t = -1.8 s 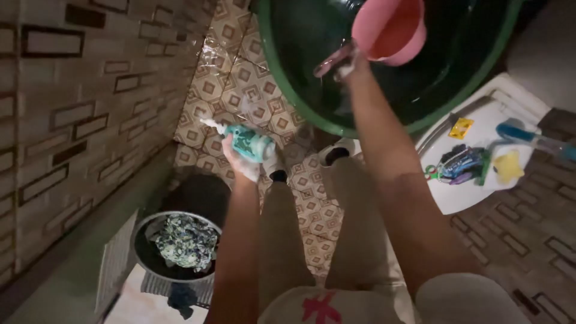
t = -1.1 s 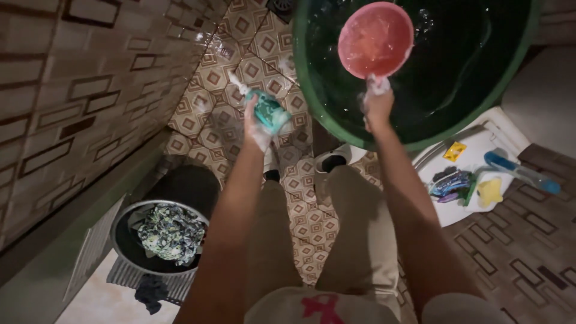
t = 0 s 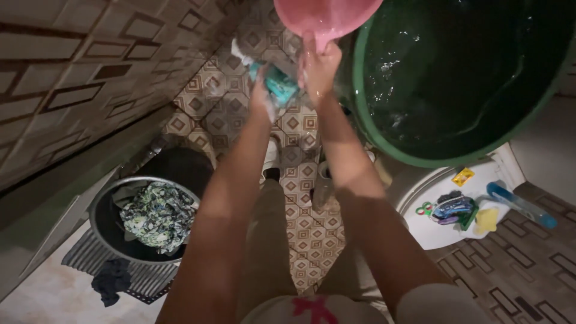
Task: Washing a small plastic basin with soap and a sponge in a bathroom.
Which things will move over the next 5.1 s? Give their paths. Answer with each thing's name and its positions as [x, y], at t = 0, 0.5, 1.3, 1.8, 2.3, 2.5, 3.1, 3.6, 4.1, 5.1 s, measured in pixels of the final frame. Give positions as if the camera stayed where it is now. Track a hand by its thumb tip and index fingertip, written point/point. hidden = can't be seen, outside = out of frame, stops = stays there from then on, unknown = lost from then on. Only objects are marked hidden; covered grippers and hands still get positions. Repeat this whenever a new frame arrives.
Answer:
pink plastic water dipper: [327, 14] [298, 29] [289, 35] [431, 68] [394, 81] [387, 86] [389, 85] [411, 94] [386, 79] [358, 43]
teal pump bottle: [276, 83] [275, 64] [268, 72] [266, 73] [275, 84] [273, 86] [286, 90] [295, 98] [301, 81] [285, 67]
left hand: [261, 65]/[271, 62] [267, 49]/[250, 49] [246, 39]/[266, 39] [249, 49]/[263, 57] [262, 62]/[273, 69] [258, 66]/[270, 71] [273, 72]/[285, 78] [281, 78]/[293, 82] [291, 63]/[301, 64] [294, 66]/[287, 52]
right hand: [310, 31]/[304, 48] [296, 63]/[301, 56] [306, 78]/[306, 69] [420, 106]/[425, 96] [397, 121]/[402, 111] [396, 118]/[401, 108] [388, 121]/[390, 112] [423, 137]/[425, 128] [402, 147]/[412, 136] [372, 119]/[383, 112]

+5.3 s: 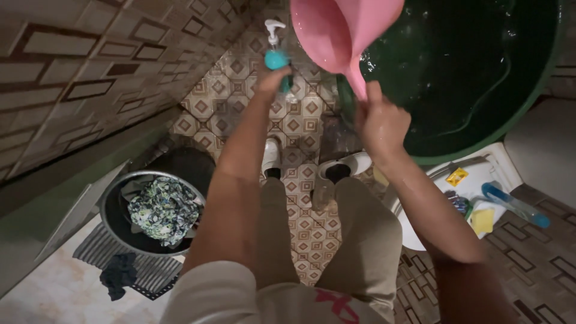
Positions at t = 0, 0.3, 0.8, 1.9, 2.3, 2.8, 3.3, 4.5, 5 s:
pink plastic water dipper: [344, 29] hidden [469, 29] [460, 29] [479, 12] outside outside outside outside
teal pump bottle: [279, 68] [274, 57] [266, 65] [289, 94] [302, 72] [300, 61] [291, 65] [283, 54] [296, 70]
left hand: [290, 67]/[276, 50] [286, 64]/[261, 38] [273, 59]/[260, 49] [278, 79]/[289, 81] [285, 50]/[301, 54] [283, 43]/[299, 44] [277, 51]/[295, 50] [293, 59]/[292, 56] [278, 51]/[305, 55]
right hand: [361, 99]/[369, 94] [358, 85]/[362, 83] [416, 108]/[424, 102] [379, 89]/[378, 93] [375, 85]/[379, 97] [328, 61]/[330, 71] [321, 63]/[324, 72] [363, 37]/[368, 43] [385, 97]/[390, 97]

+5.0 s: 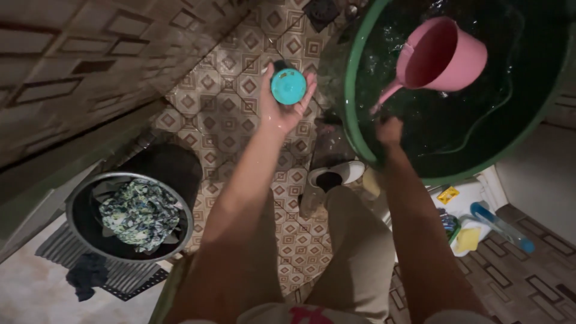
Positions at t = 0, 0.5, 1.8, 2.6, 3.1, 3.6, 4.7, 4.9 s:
teal pump bottle: [288, 85] [295, 90] [292, 90] [294, 100] [304, 103] [304, 93] [295, 66] [325, 92]
left hand: [269, 63]/[298, 69] [278, 70]/[303, 76] [276, 69]/[302, 74] [290, 67]/[287, 60] [292, 43]/[298, 62] [314, 53]/[315, 52] [321, 40]/[318, 37] [360, 69]/[351, 63]
right hand: [378, 112]/[383, 112] [299, 86]/[317, 84] [347, 84]/[333, 85] [376, 73]/[363, 80] [400, 103]/[387, 102] [345, 65]/[323, 65] [332, 84]/[336, 59] [314, 97]/[328, 68]

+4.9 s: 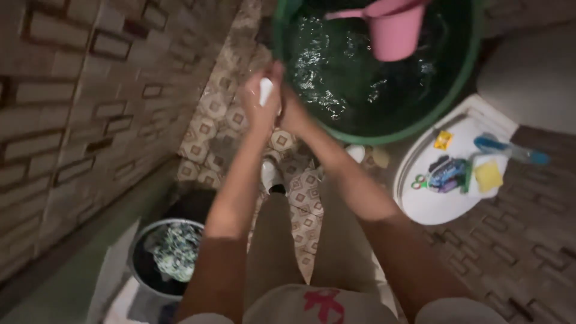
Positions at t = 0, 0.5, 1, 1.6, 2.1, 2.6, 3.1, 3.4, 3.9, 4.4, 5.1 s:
pink plastic water dipper: [395, 27] [395, 27] [395, 27] [395, 27] [395, 27] [395, 27] [395, 27] [395, 27] [407, 51] [342, 70] [341, 82]
teal pump bottle: [269, 97] [437, 165] [467, 188] [459, 153] [479, 151] stops
left hand: [282, 70]/[277, 68] [441, 198]/[470, 160] [413, 159]/[417, 154] [426, 150]/[425, 142] [403, 146]/[404, 138] [309, 98]/[273, 99] [293, 110]/[267, 101] [295, 109]/[267, 100] [300, 112]/[269, 104] [306, 114]/[278, 106] [244, 94]/[250, 81]
right hand: [271, 105]/[271, 79] [410, 161]/[443, 156] [448, 179]/[471, 191] [439, 151]/[466, 157] [441, 152]/[463, 162] [444, 50]/[448, 40] outside outside [389, 37]/[409, 27] [317, 91]/[320, 90] [278, 96]/[273, 101]

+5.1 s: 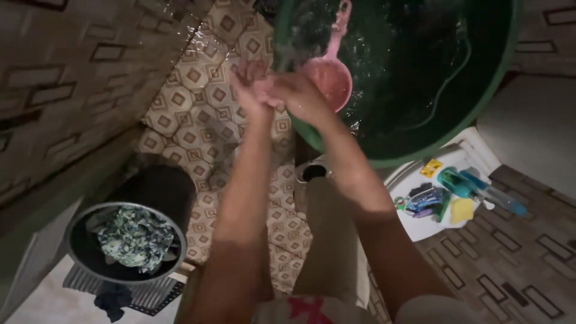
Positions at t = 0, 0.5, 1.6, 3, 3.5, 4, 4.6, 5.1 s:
left hand: [230, 75]/[239, 59] [244, 71]/[241, 71] [221, 84]/[181, 50] outside outside outside outside outside
right hand: [269, 88]/[263, 92] [381, 93]/[372, 87] [366, 114]/[396, 64] unknown

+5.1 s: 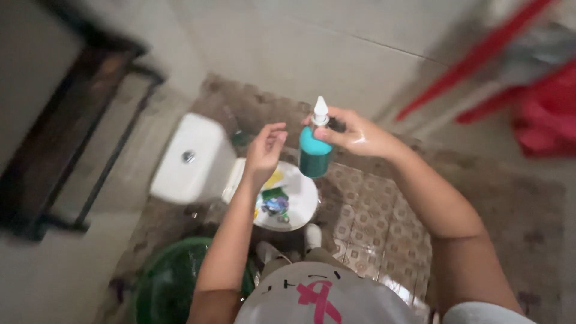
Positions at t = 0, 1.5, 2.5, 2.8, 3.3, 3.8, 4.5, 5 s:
teal jar with gray lid: outside outside outside outside outside outside [253, 143] [372, 119]
left hand: [284, 136]/[285, 126] [532, 153]/[556, 133] [166, 158]/[144, 137] [143, 155]/[121, 135] [150, 154]/[135, 135] [182, 153]/[167, 134] [264, 183]/[213, 157] [328, 145]/[320, 106]
right hand: [315, 132]/[306, 123] outside [127, 59]/[95, 33] outside outside [58, 13]/outside [275, 169]/[274, 117] [391, 141]/[401, 88]

